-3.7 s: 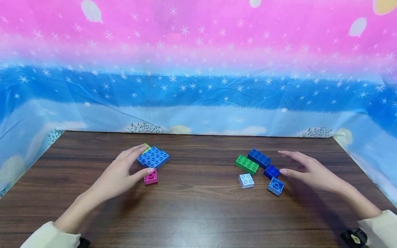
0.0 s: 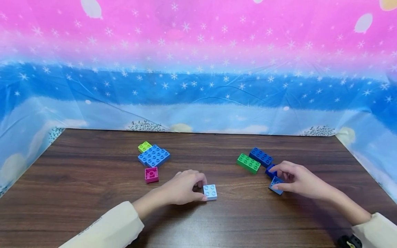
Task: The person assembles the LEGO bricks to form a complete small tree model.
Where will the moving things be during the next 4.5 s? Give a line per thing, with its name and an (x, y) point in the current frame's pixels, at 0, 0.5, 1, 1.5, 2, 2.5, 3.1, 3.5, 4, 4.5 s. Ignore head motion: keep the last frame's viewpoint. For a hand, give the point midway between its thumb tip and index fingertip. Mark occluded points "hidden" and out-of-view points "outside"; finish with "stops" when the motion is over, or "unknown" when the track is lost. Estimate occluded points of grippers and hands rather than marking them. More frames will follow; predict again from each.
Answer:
medium blue 2x2 brick: (277, 185) (277, 186) (270, 183) (268, 183) (268, 183) (264, 181) (247, 179) (234, 178) (222, 180) (215, 181)
right hand: (264, 177) (262, 179) (261, 177) (263, 180) (257, 179) (257, 178) (242, 176) (231, 176) (219, 177) (213, 179)

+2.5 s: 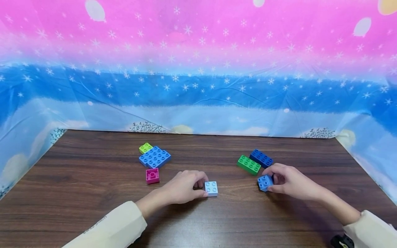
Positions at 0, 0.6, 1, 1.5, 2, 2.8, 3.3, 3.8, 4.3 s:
medium blue 2x2 brick: (265, 183) (247, 180) (235, 179) (223, 181) (215, 182) stops
right hand: (258, 180) (243, 177) (231, 177) (220, 178) (213, 180) stops

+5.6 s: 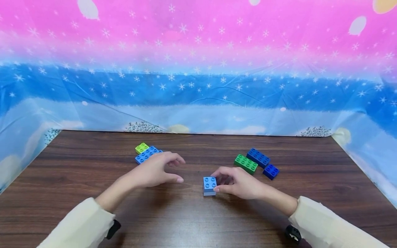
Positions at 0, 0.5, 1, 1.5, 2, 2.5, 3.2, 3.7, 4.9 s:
pink 2x2 brick: (149, 176) (149, 176) (149, 174) (151, 174) (154, 176) (155, 176) (157, 174) (174, 171) (209, 178)
left hand: (181, 170) (160, 171) (156, 173) (154, 171) (155, 172) (158, 173) (159, 170) (170, 168) (203, 176)

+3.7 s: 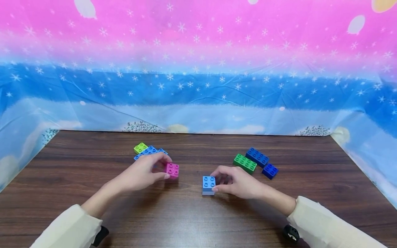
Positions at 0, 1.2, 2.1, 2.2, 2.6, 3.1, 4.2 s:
pink 2x2 brick: (172, 171) (208, 178) (210, 178) stops
left hand: (169, 168) (202, 176) unknown

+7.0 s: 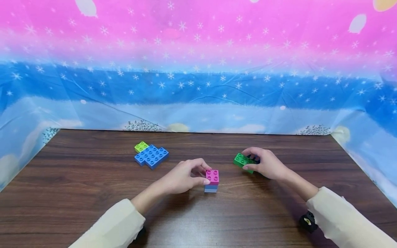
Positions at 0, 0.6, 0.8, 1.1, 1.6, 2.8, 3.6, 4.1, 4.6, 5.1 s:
green 2x4 brick: (245, 163) (245, 164) (244, 164) (244, 164) (236, 164) (226, 173) stops
right hand: (237, 159) (236, 162) (236, 161) (236, 160) (227, 163) (217, 170) stops

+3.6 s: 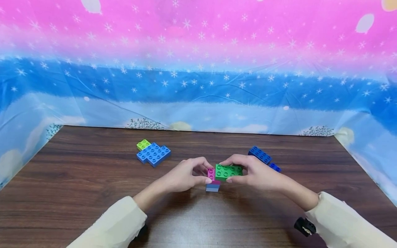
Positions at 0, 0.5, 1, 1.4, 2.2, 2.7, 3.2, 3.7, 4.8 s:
left hand: (208, 173) (208, 174) (208, 174) (208, 173) (208, 173) (202, 169) (175, 151) (165, 150) (162, 157)

